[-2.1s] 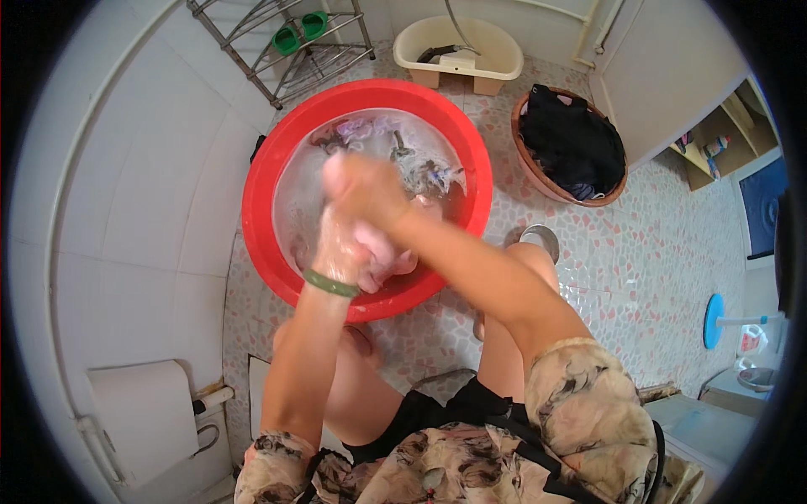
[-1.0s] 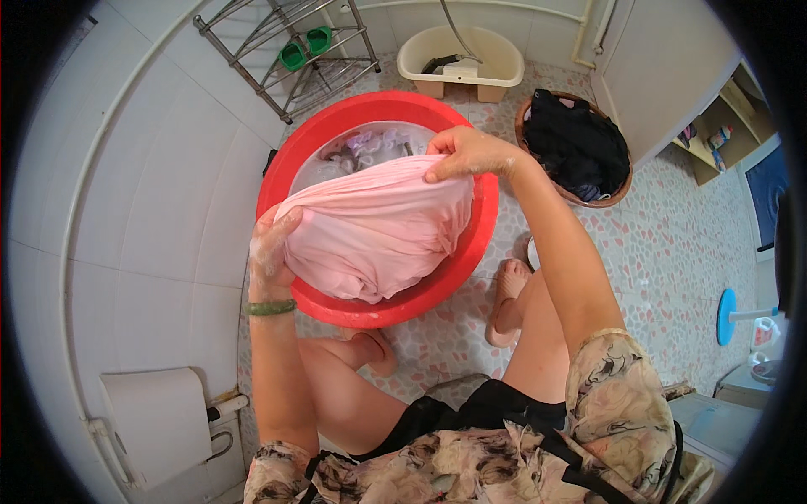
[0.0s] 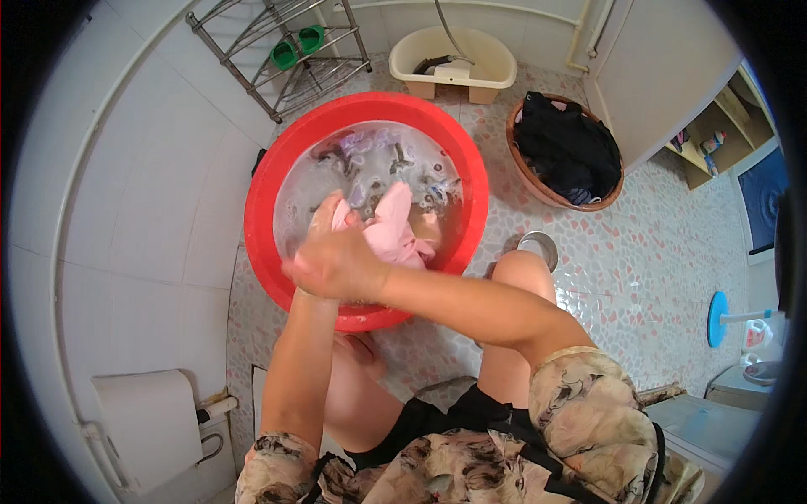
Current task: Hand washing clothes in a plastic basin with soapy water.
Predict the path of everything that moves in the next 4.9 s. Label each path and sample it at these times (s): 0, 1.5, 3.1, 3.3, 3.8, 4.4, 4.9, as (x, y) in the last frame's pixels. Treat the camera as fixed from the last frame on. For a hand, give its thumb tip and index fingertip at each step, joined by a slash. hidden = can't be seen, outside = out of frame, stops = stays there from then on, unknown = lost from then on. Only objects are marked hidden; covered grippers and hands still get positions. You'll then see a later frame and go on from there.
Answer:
pink garment: (388, 231) (378, 260) (389, 225) (382, 225) (368, 222) (414, 254) (389, 239)
left hand: (332, 219)/(344, 207) (343, 239)/(351, 232) (344, 224)/(345, 227) (306, 218)/(310, 218) (268, 194)/(270, 192) (358, 217)/(395, 212) (351, 210)/(368, 209)
right hand: (300, 243)/(318, 242) (382, 249)/(369, 237) (448, 140)/(441, 123) (442, 150)/(434, 136) (437, 162)/(438, 155) (360, 201)/(366, 195) (309, 278)/(323, 273)

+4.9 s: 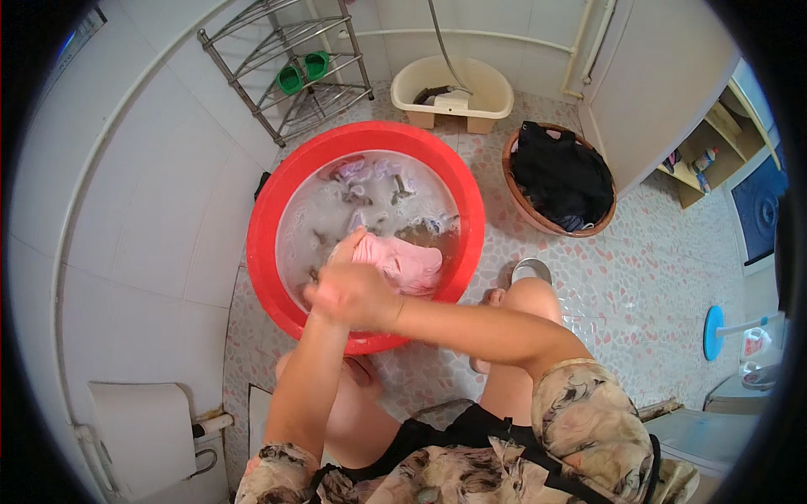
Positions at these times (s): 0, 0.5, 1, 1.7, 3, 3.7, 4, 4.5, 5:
pink garment: (393, 265) (403, 265) (385, 280) (381, 282) (361, 276) (375, 239) (388, 278) (392, 277) (385, 291)
left hand: (357, 235)/(374, 234) (363, 255)/(371, 253) (357, 256)/(353, 241) (338, 256)/(361, 256) (307, 230)/(319, 238) (303, 242)/(326, 238) (333, 242)/(336, 263) (363, 228)/(375, 223) (348, 251)/(347, 256)
right hand: (317, 299)/(331, 294) (335, 238)/(340, 236) (355, 245)/(374, 242) (307, 354)/(315, 344) (377, 249)/(376, 222) (426, 158)/(410, 155) (306, 308)/(305, 300) (372, 211)/(378, 208) (367, 271)/(372, 265)

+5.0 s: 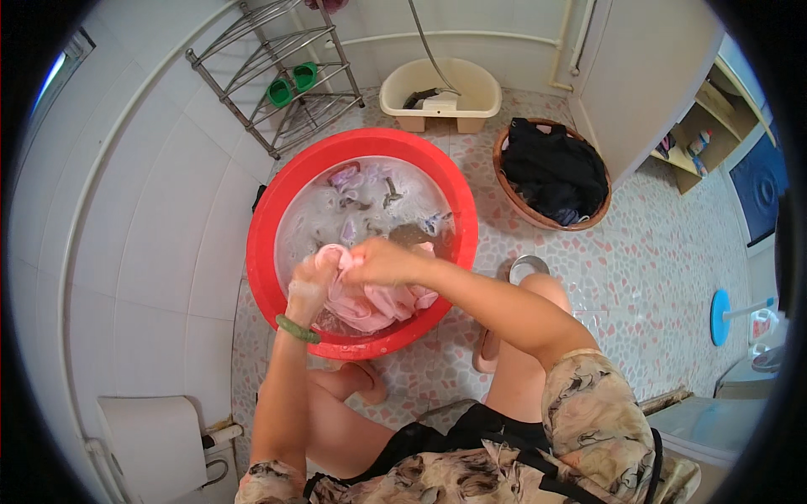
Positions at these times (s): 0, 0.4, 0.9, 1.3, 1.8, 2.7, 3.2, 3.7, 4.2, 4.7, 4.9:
pink garment: (372, 297) (388, 255) (377, 293) (375, 295) (375, 256) (388, 269) (362, 255) (342, 267) (372, 276) (328, 290) (344, 260)
left hand: (333, 261)/(333, 266) (329, 276)/(333, 267) (342, 248)/(357, 243) (342, 240)/(357, 238) (346, 260)/(351, 260) (323, 248)/(336, 242) (279, 233)/(296, 229) (240, 244)/(258, 243) (335, 251)/(334, 238) (276, 251)/(300, 247) (303, 243)/(322, 237)
right hand: (351, 279)/(358, 273) (401, 162)/(400, 159) (329, 231)/(336, 237) (341, 217)/(351, 224) (384, 184)/(371, 190) (314, 283)/(324, 280) (390, 189)/(390, 190) (405, 206)/(404, 207) (357, 235)/(358, 231) (353, 284)/(350, 274) (325, 233)/(314, 221)

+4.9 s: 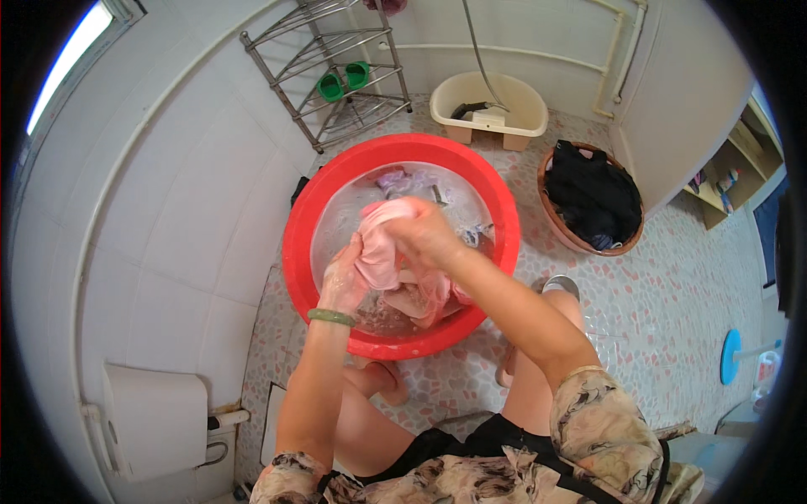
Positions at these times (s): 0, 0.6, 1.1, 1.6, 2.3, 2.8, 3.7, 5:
pink garment: (397, 258) (438, 279) (413, 295) (411, 268) (402, 309) (426, 285) (407, 285) (444, 275)
left hand: (356, 236)/(375, 233) (384, 242)/(402, 232) (393, 250)/(403, 243) (335, 232)/(344, 232) (384, 250)/(396, 248) (392, 225)/(405, 233) (368, 239)/(382, 239) (387, 242)/(404, 239)
right hand: (385, 228)/(373, 216) (345, 280)/(358, 277) (380, 236)/(390, 236) (420, 222)/(415, 226) (379, 253)/(380, 241) (400, 228)/(409, 223) (364, 261)/(361, 250) (352, 280)/(355, 275)

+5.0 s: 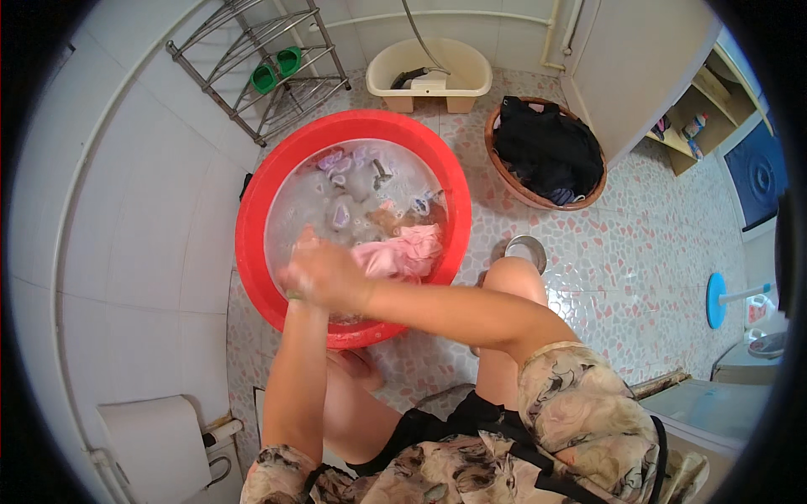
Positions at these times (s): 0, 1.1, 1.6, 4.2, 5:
pink garment: (393, 256) (353, 265) (360, 258) (342, 300) (348, 247)
left hand: (333, 229)/(350, 223) (290, 221)/(307, 225) (307, 220)/(313, 205) (362, 220)/(366, 224) (296, 223)/(305, 220)
right hand: (296, 276)/(300, 270) (371, 252)/(362, 221) (325, 229)/(323, 226) (345, 213)/(352, 216) (382, 178)/(376, 179)

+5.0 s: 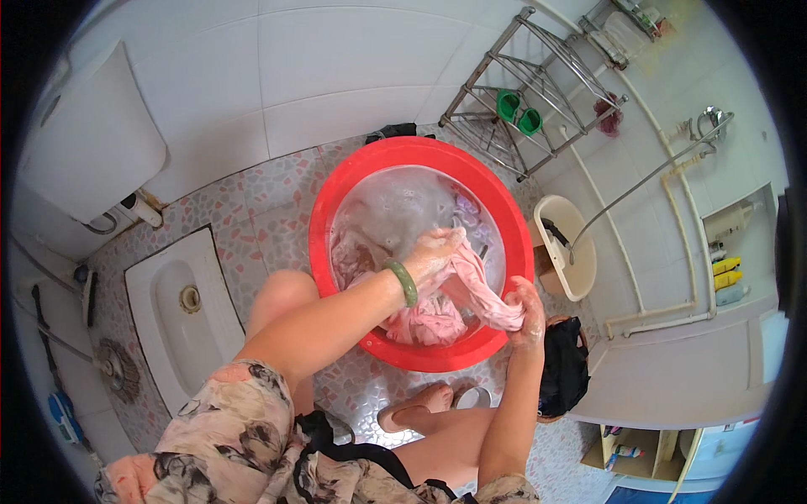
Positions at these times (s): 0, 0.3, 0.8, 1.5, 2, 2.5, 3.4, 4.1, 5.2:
pink garment: (456, 287) (444, 294) (422, 305) (422, 303) (398, 304) (395, 300) (467, 312) (469, 338) (471, 312)
left hand: (460, 233)/(465, 239) (457, 215)/(458, 221) (456, 317)/(469, 315) (483, 309)/(475, 317) (475, 302)/(469, 327) (475, 293)/(472, 302) (480, 269)/(482, 290) (476, 321)/(477, 334) (471, 284)/(491, 305)
right hand: (526, 289)/(519, 282) (491, 322)/(487, 320) (429, 318)/(438, 317) (493, 278)/(495, 284) (453, 314)/(459, 313) (476, 287)/(479, 297) (526, 312)/(521, 306) (577, 309)/(571, 315) (551, 280)/(541, 292)

